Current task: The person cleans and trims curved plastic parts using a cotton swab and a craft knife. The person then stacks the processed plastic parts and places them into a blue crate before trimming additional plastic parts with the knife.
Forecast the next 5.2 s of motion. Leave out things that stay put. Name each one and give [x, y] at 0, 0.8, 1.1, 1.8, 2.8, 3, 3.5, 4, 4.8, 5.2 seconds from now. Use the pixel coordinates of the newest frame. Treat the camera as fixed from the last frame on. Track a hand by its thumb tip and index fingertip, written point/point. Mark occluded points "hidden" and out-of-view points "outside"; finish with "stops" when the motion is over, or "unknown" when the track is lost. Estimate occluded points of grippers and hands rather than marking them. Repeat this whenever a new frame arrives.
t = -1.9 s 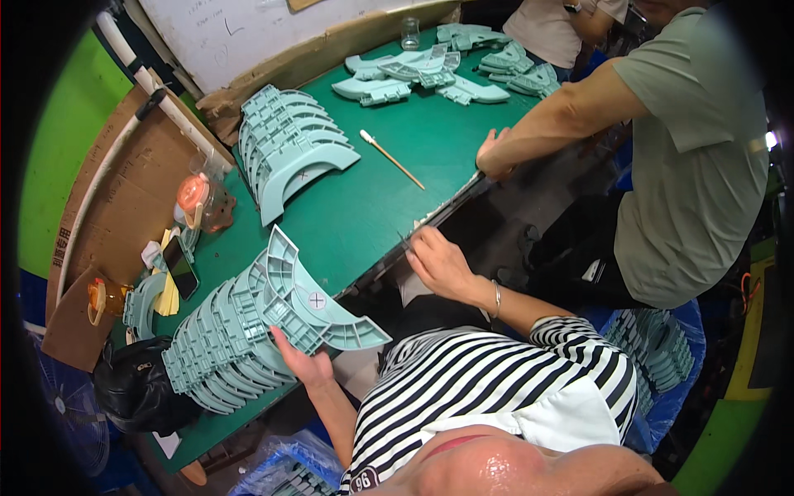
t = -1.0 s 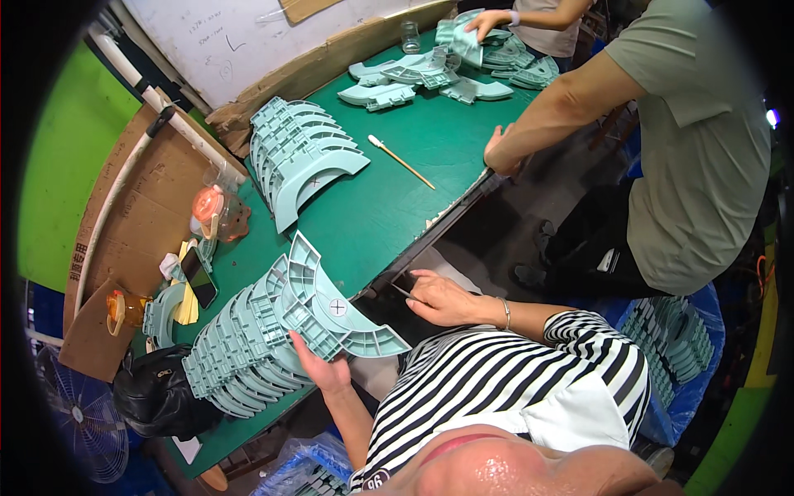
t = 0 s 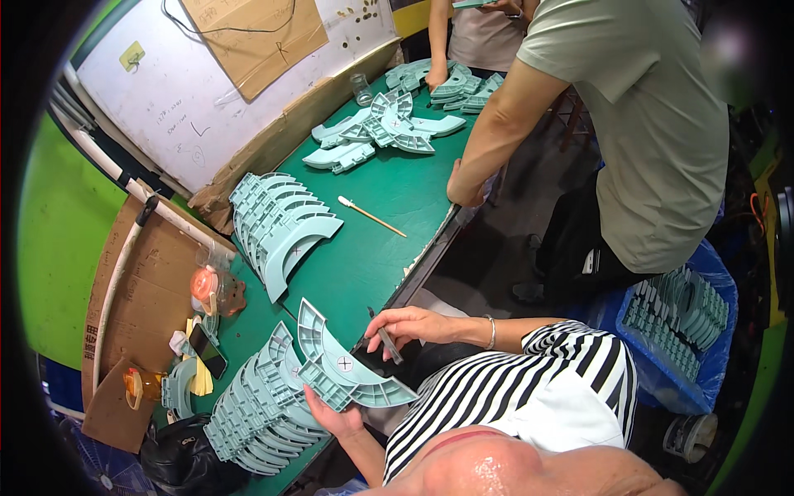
craft knife: [386, 339] [394, 313] [412, 308] [397, 336] [415, 342] [419, 338] [418, 333] [407, 349] [373, 298] [355, 341]
curved mint plastic part: [337, 368] [334, 362] [335, 352] [348, 362] [343, 357] [347, 362] [343, 366] [346, 365] [339, 374] [345, 360]
left hand: [307, 386]/[314, 363] [300, 381]/[309, 357] [298, 375]/[305, 353] [307, 369]/[317, 352] [306, 373]/[313, 354] [308, 376]/[315, 357] [304, 382]/[311, 360] [311, 380]/[323, 359] [309, 391]/[315, 371] [306, 376]/[319, 355]
right hand: [388, 332]/[374, 336] [381, 307]/[372, 312] [382, 309]/[384, 312] [389, 349]/[379, 336] [406, 353]/[393, 344] [402, 343]/[398, 340] [400, 338]/[400, 334] [394, 353]/[384, 346] [391, 313]/[375, 312] [364, 345]/[340, 353]

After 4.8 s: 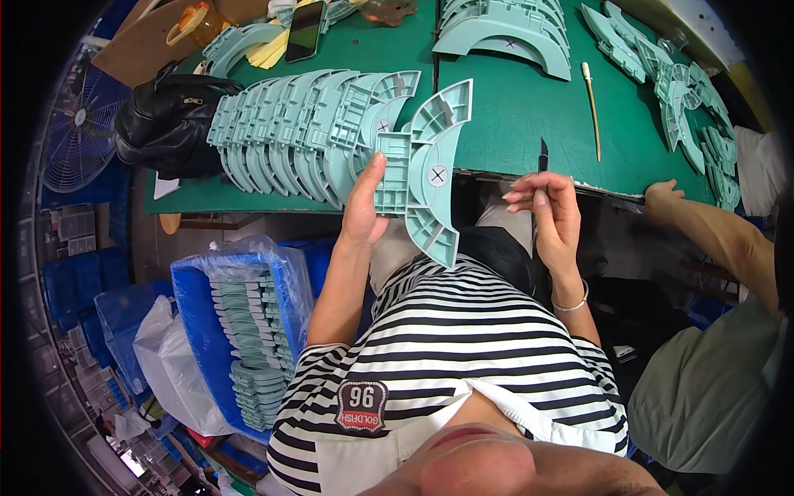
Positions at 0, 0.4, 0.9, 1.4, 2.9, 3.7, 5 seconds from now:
craft knife: [543, 167] [483, 175] [491, 105] [518, 86] [508, 114] stops
curved mint plastic part: [422, 174] [442, 170] [417, 129] [389, 118] [399, 120] [407, 130] [381, 136]
stack of curved mint plastic parts: [306, 130] [306, 130] [306, 130] [306, 130] [295, 137] [291, 149] [302, 138]
left hand: [376, 156]/[402, 144] [391, 141]/[425, 137] [400, 146]/[387, 138] [384, 121]/[362, 124] [394, 128]/[358, 98] [376, 127]/[338, 103] [281, 130]/[261, 120]
right hand: [535, 196]/[528, 177] [479, 183]/[457, 166] [476, 132]/[480, 138] [512, 110]/[513, 98] [409, 104]/[389, 113] [415, 97]/[391, 103] [397, 106]/[374, 111]

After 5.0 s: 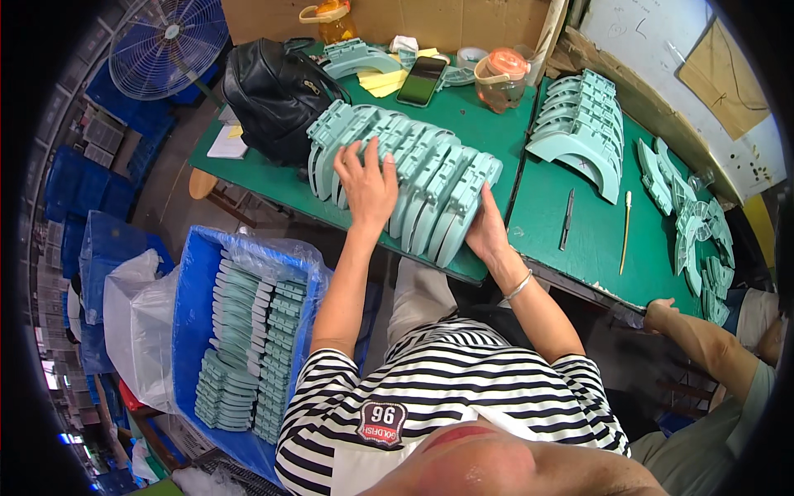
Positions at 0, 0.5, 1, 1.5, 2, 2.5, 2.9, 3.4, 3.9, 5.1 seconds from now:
curved mint plastic part: [466, 202] [468, 199] [481, 199] [479, 209] [496, 211] [495, 217] [384, 248] [238, 276] [243, 266] [244, 274]
stack of curved mint plastic parts: [403, 174] [398, 173] [411, 171] [412, 175] [421, 189] [386, 213] [300, 293] [231, 327] [241, 312] [245, 316]
left hand: [387, 157]/[372, 139] [335, 142]/[314, 137] [337, 114]/[351, 125] [356, 124]/[373, 135] [345, 137]/[375, 150] [274, 200]/[315, 190] [206, 325]/[232, 295] [193, 374]/[206, 348] [213, 356]/[226, 334] [215, 356]/[232, 347]
right hand: [487, 183]/[461, 178] [487, 179]/[462, 174] [496, 175]/[471, 167] [499, 188]/[474, 182] [512, 197]/[486, 194] [509, 213]/[483, 202] [391, 218]/[368, 218] [230, 256]/[229, 274] [232, 253]/[236, 270] [237, 263]/[242, 277]

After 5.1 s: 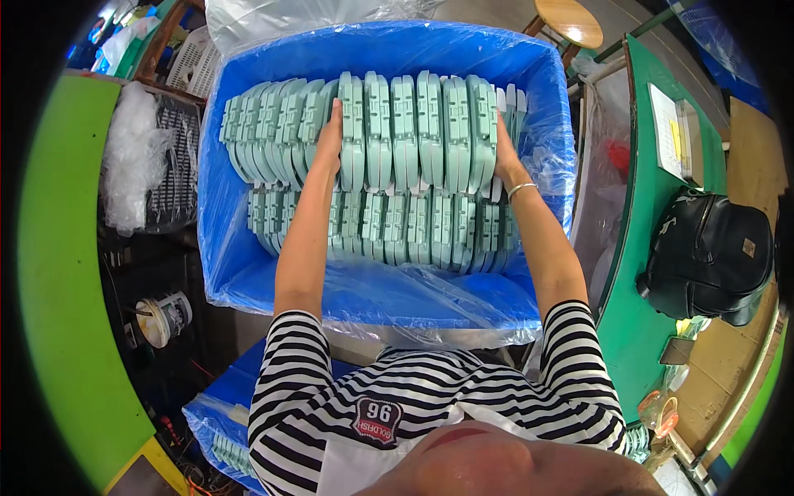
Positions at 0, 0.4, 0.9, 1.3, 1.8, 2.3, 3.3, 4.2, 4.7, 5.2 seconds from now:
left hand: [335, 99]/[355, 109] [337, 100]/[353, 116] [346, 105]/[337, 118] [349, 118]/[331, 97] [373, 105]/[365, 80] [438, 143]/[447, 88] [560, 250]/[609, 202] [537, 489]/outside outside outside
right hand: [496, 108]/[468, 108] [503, 111]/[477, 115] [497, 111]/[474, 117] [489, 115]/[478, 120] [482, 115]/[486, 115] [466, 113]/[471, 110] [543, 238]/[518, 206] [505, 446]/[518, 437] [499, 451]/[515, 445] outside

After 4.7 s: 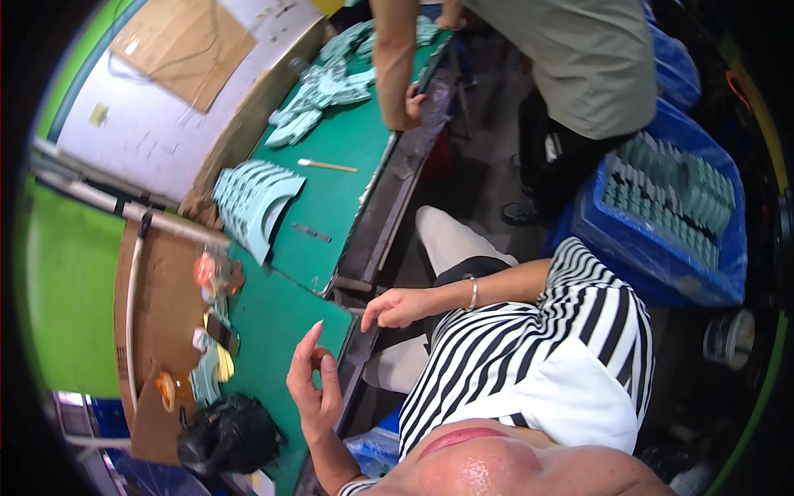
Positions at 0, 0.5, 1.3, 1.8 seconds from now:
left hand: [326, 354]/[313, 325] [327, 369]/[314, 338] [155, 399]/[204, 432] [142, 409]/[182, 448]
right hand: [385, 326]/[367, 331] [353, 299]/[330, 310] [335, 248]/[322, 317] [292, 142]/[262, 198]

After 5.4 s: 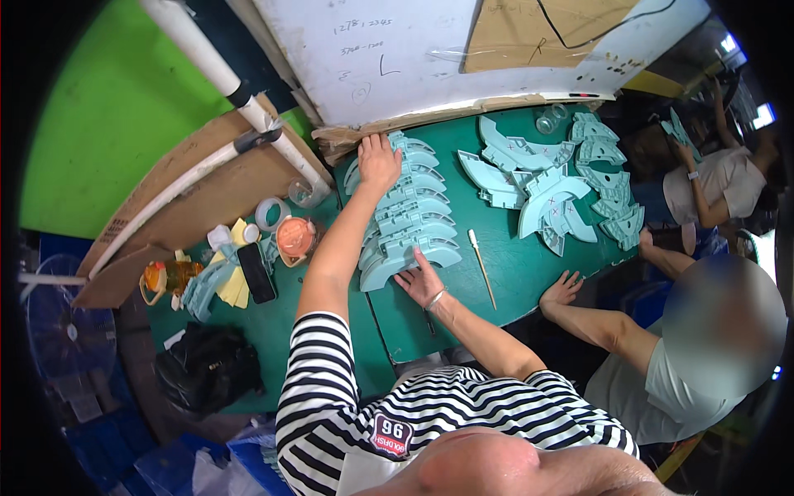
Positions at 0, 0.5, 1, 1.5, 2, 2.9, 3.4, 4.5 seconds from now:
stack of curved mint plastic parts: [403, 208] [409, 221] [401, 228] [411, 233] [438, 289] [562, 427] [587, 426] [571, 399]
left hand: [400, 152]/[387, 136] [409, 153]/[400, 164] [410, 158]/[405, 174] [402, 157]/[404, 174] [424, 193]/[435, 212] [590, 383]/[595, 368] [616, 395]/[599, 407] [590, 374]/[579, 381]
right hand: [417, 248]/[404, 251] [430, 256]/[412, 252] [440, 263]/[408, 251] [446, 278]/[420, 260] [458, 361]/[432, 333] [561, 475]/[551, 451] [593, 453]/[590, 440] [586, 414]/[573, 407]

